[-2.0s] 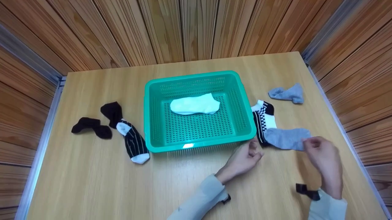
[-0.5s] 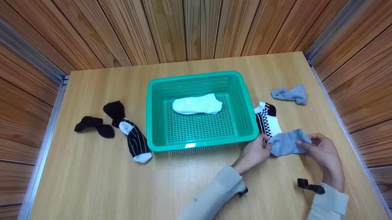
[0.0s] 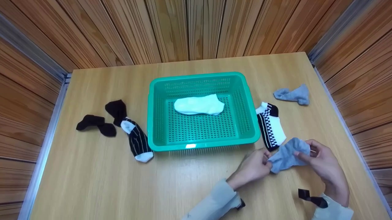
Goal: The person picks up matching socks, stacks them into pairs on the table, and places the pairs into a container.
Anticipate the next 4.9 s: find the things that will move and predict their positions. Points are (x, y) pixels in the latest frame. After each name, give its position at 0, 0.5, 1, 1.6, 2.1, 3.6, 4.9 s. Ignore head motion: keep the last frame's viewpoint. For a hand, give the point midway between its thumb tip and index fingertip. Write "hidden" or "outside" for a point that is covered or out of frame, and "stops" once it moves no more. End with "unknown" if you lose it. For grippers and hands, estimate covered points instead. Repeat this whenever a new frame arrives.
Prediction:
gray ankle sock: (288, 155) (262, 163) (221, 167) (206, 174) (208, 174) (207, 166) (213, 171)
left hand: (273, 162) (241, 166) (198, 167) (185, 174) (199, 179) (194, 171) (191, 171)
right hand: (298, 149) (276, 154) (243, 165) (234, 169) (226, 177) (227, 165) (234, 163)

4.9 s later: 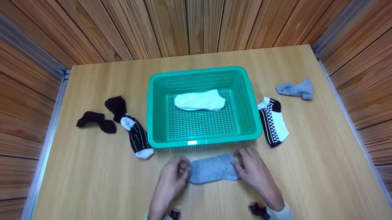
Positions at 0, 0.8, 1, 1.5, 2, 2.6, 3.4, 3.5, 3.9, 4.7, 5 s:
gray ankle sock: (298, 89) (298, 89) (298, 89) (298, 89) (298, 89) (294, 90) (295, 114) (295, 115) (295, 116) (301, 119) (281, 137)
left hand: (192, 168) (201, 176) (210, 176) (255, 171) (286, 138) (299, 112) (295, 122) (294, 123) (294, 119) (304, 125) (279, 138)
right hand: (235, 159) (230, 168) (235, 167) (260, 148) (301, 110) (303, 92) (312, 106) (308, 105) (302, 108) (312, 112) (294, 128)

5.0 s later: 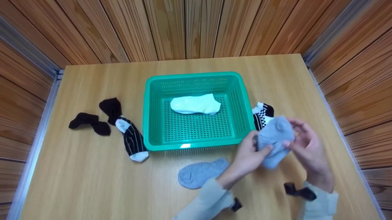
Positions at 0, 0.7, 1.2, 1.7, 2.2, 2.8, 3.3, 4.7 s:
gray ankle sock: (275, 141) (216, 171) (217, 169) (211, 168) (205, 174) (208, 173) (205, 171) (206, 169)
left hand: (273, 142) (213, 173) (216, 176) (193, 163) (184, 166) (203, 184) (199, 181) (191, 168)
right hand: (286, 133) (231, 165) (230, 161) (233, 164) (226, 169) (230, 177) (224, 168) (227, 167)

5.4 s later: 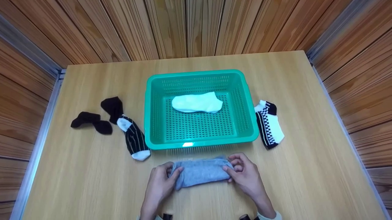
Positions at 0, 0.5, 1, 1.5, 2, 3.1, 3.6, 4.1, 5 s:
gray ankle sock: (203, 172) (201, 172) (198, 174) (210, 175) (215, 177) (209, 172) (206, 173) stops
left hand: (182, 171) (183, 169) (198, 170) (206, 164) (211, 171) (189, 171) (184, 174) (184, 171) (192, 172)
right hand: (229, 164) (229, 163) (208, 176) (209, 173) (220, 168) (234, 165) (229, 166) (229, 162) (224, 166)

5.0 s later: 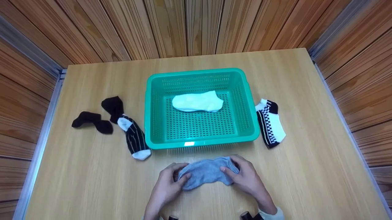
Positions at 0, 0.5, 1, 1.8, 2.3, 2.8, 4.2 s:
gray ankle sock: (206, 172) (207, 174) (207, 165) (207, 128) (204, 109) (202, 115) (200, 125)
left hand: (193, 171) (191, 171) (190, 160) (188, 126) (185, 106) (183, 113) (180, 122)
right hand: (225, 165) (226, 164) (233, 157) (236, 123) (226, 103) (220, 109) (220, 118)

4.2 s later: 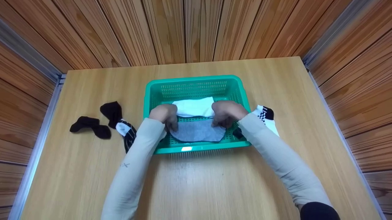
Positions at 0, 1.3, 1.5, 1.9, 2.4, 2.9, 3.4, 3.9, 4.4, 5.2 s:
black and white checkered sock: (266, 119) (266, 119) (266, 119) (266, 119) (266, 119) (266, 119) (261, 142) (243, 174) (240, 178) (219, 182)
left hand: (178, 127) (219, 156) (224, 171) (240, 180) (255, 161) (263, 146) (264, 158) (244, 183) (244, 184) (213, 179)
right hand: (217, 124) (233, 152) (239, 161) (259, 148) (274, 121) (273, 107) (267, 119) (258, 144) (247, 143) (238, 170)

